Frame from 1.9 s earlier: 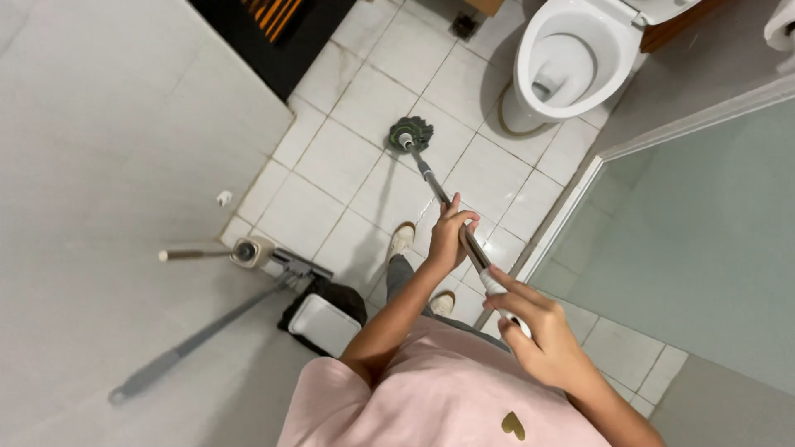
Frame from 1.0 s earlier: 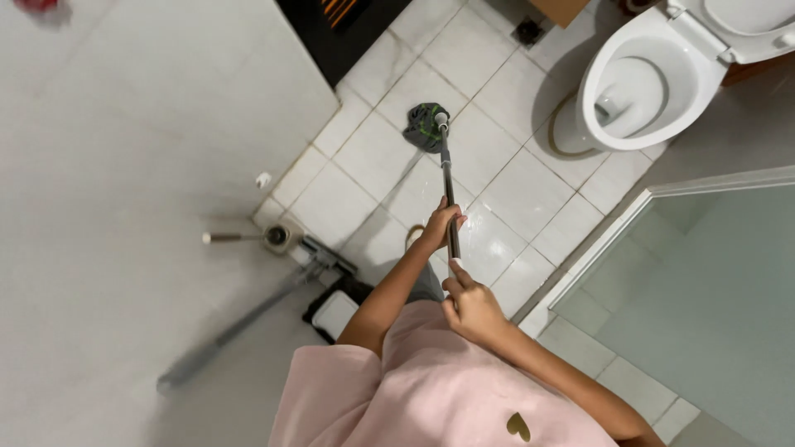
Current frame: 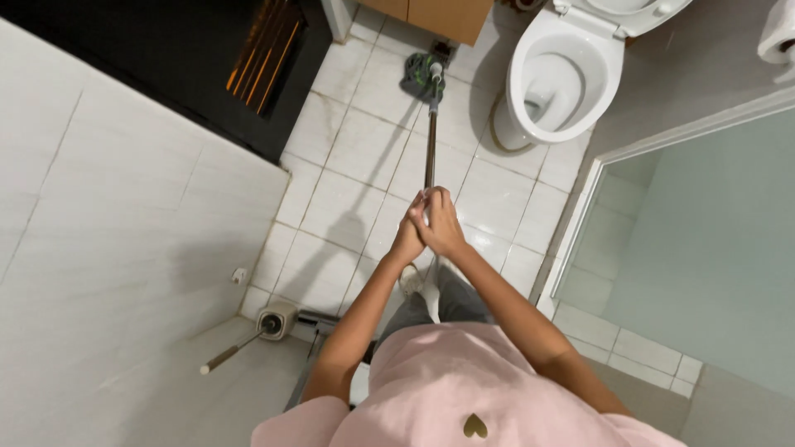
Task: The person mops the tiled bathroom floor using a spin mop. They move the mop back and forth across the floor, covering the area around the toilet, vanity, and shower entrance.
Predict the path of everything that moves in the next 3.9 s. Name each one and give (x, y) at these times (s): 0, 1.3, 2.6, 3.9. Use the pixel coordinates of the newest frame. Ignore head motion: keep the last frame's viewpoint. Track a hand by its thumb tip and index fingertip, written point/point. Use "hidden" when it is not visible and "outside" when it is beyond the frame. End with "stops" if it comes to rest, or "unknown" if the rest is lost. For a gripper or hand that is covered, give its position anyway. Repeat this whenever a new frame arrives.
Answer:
spin mop with green head and metal handle: (431, 149) (292, 277) (394, 119) (290, 164)
left hand: (436, 226)/(429, 195) outside (342, 181)/(345, 182) (265, 236)/(266, 242)
right hand: (411, 209)/(424, 195) (325, 255)/(320, 254) (388, 162)/(395, 148) (306, 207)/(309, 209)

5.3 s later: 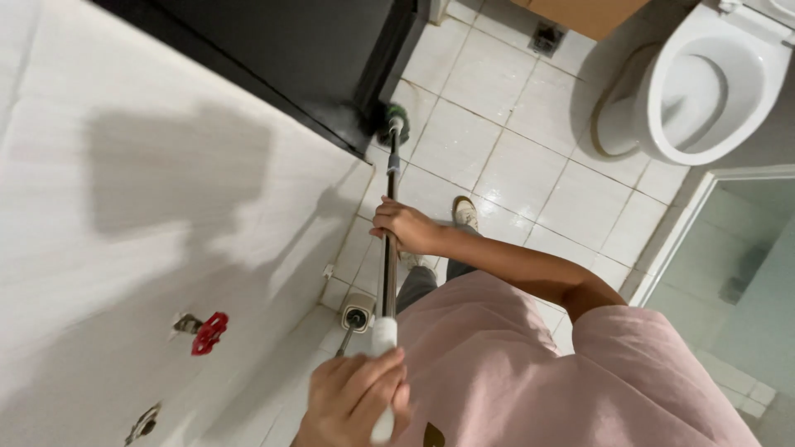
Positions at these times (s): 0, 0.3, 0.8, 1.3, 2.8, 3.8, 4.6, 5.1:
spin mop with green head and metal handle: (393, 191) (396, 188) (456, 114) (536, 73) (527, 147) (550, 232) (574, 160) (583, 120)
left hand: (403, 383)/(401, 376) (388, 304)/(393, 303) (440, 193)/(442, 200) (508, 146)/(514, 145) (506, 242)/(507, 241) (520, 390)/(513, 378) (593, 277)/(584, 275) (595, 250)/(586, 252)
right hand: (371, 232)/(383, 235) (384, 218)/(391, 218) (432, 153)/(439, 154) (501, 117)/(508, 117) (483, 196)/(496, 169) (529, 223)/(523, 230) (543, 170)/(541, 176) (544, 136)/(546, 138)

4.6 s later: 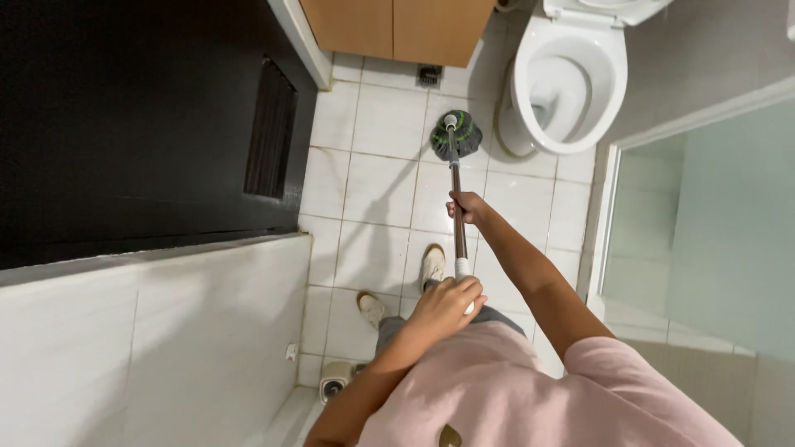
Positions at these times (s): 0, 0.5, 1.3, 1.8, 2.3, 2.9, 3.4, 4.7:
spin mop with green head and metal handle: (456, 184) (440, 150) (314, 211) (349, 207) (402, 170) (404, 191) (449, 180) (365, 137)
left hand: (481, 299)/(474, 299) (463, 279)/(456, 283) (343, 362)/(338, 357) (344, 322)/(344, 309) (368, 267)/(371, 255) (393, 359)/(379, 358) (427, 341)/(409, 344) (347, 278)/(326, 290)
right hand: (449, 192)/(450, 198) (432, 165)/(435, 167) (323, 217)/(340, 209) (352, 216)/(371, 206) (398, 182)/(404, 181) (410, 197)/(417, 205) (448, 190)/(453, 196) (372, 164)/(380, 157)

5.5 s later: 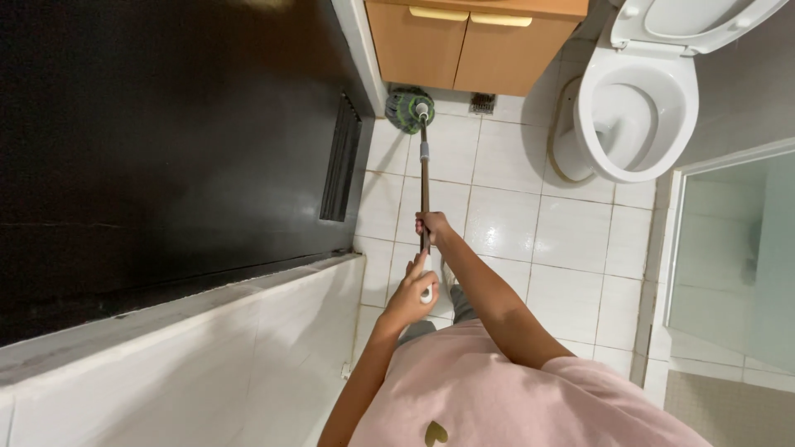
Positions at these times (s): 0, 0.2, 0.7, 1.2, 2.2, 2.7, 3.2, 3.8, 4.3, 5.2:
spin mop with green head and metal handle: (425, 184) (432, 182) (462, 175) (495, 188) (474, 239) (499, 208) (522, 324) (619, 439) (636, 434) (581, 280)
left hand: (439, 289)/(436, 285) (445, 280)/(443, 277) (471, 264)/(468, 261) (529, 292)/(520, 286) (462, 308)/(458, 306) (499, 271)/(494, 274) outside outside outside (602, 338)/(598, 327)
right hand: (415, 213)/(415, 217) (424, 205)/(423, 210) (452, 191)/(453, 195) (486, 210)/(485, 211) (475, 243)/(461, 244) (505, 338)/(506, 332) (508, 357)/(538, 355) (598, 413)/(601, 420) outside (655, 414)/(653, 383)

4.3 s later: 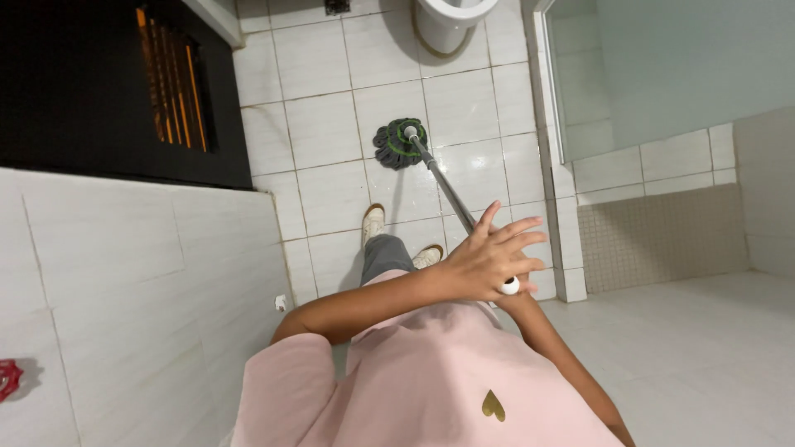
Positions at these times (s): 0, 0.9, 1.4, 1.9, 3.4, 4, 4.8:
spin mop with green head and metal handle: (450, 195) (423, 110) (377, 62) (469, 154) (386, 70) (514, 178) (427, 84)
left hand: (537, 292)/(542, 267) (471, 166)/(464, 158) (391, 134)/(383, 86) (530, 181)/(518, 187) (400, 183)/(383, 159) (562, 214)/(556, 191) (470, 188)/(446, 160)
right hand: (472, 253)/(478, 239) (495, 192)/(489, 167) (420, 131)/(414, 115) (601, 261)/(586, 228) (448, 147)/(435, 123) (657, 272)/(631, 239) (496, 145)/(481, 121)

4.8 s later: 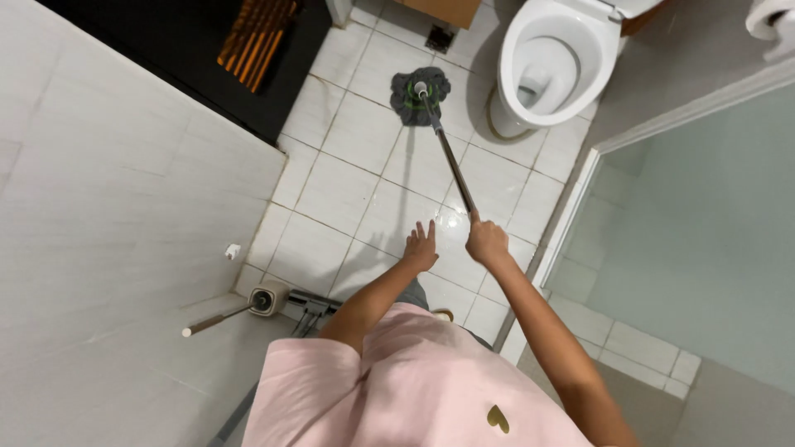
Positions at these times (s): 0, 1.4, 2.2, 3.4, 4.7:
spin mop with green head and metal handle: (448, 153) (460, 258) (436, 162) (484, 275) (453, 134)
left hand: (437, 255)/(432, 221) (475, 288)/(481, 264) (416, 258)/(399, 225) (501, 292)/(494, 285) (412, 241)/(411, 243)
right hand: (474, 235)/(475, 208) (518, 398)/(515, 364) (468, 251)/(476, 224) (546, 434)/(546, 393) (470, 205)/(472, 188)

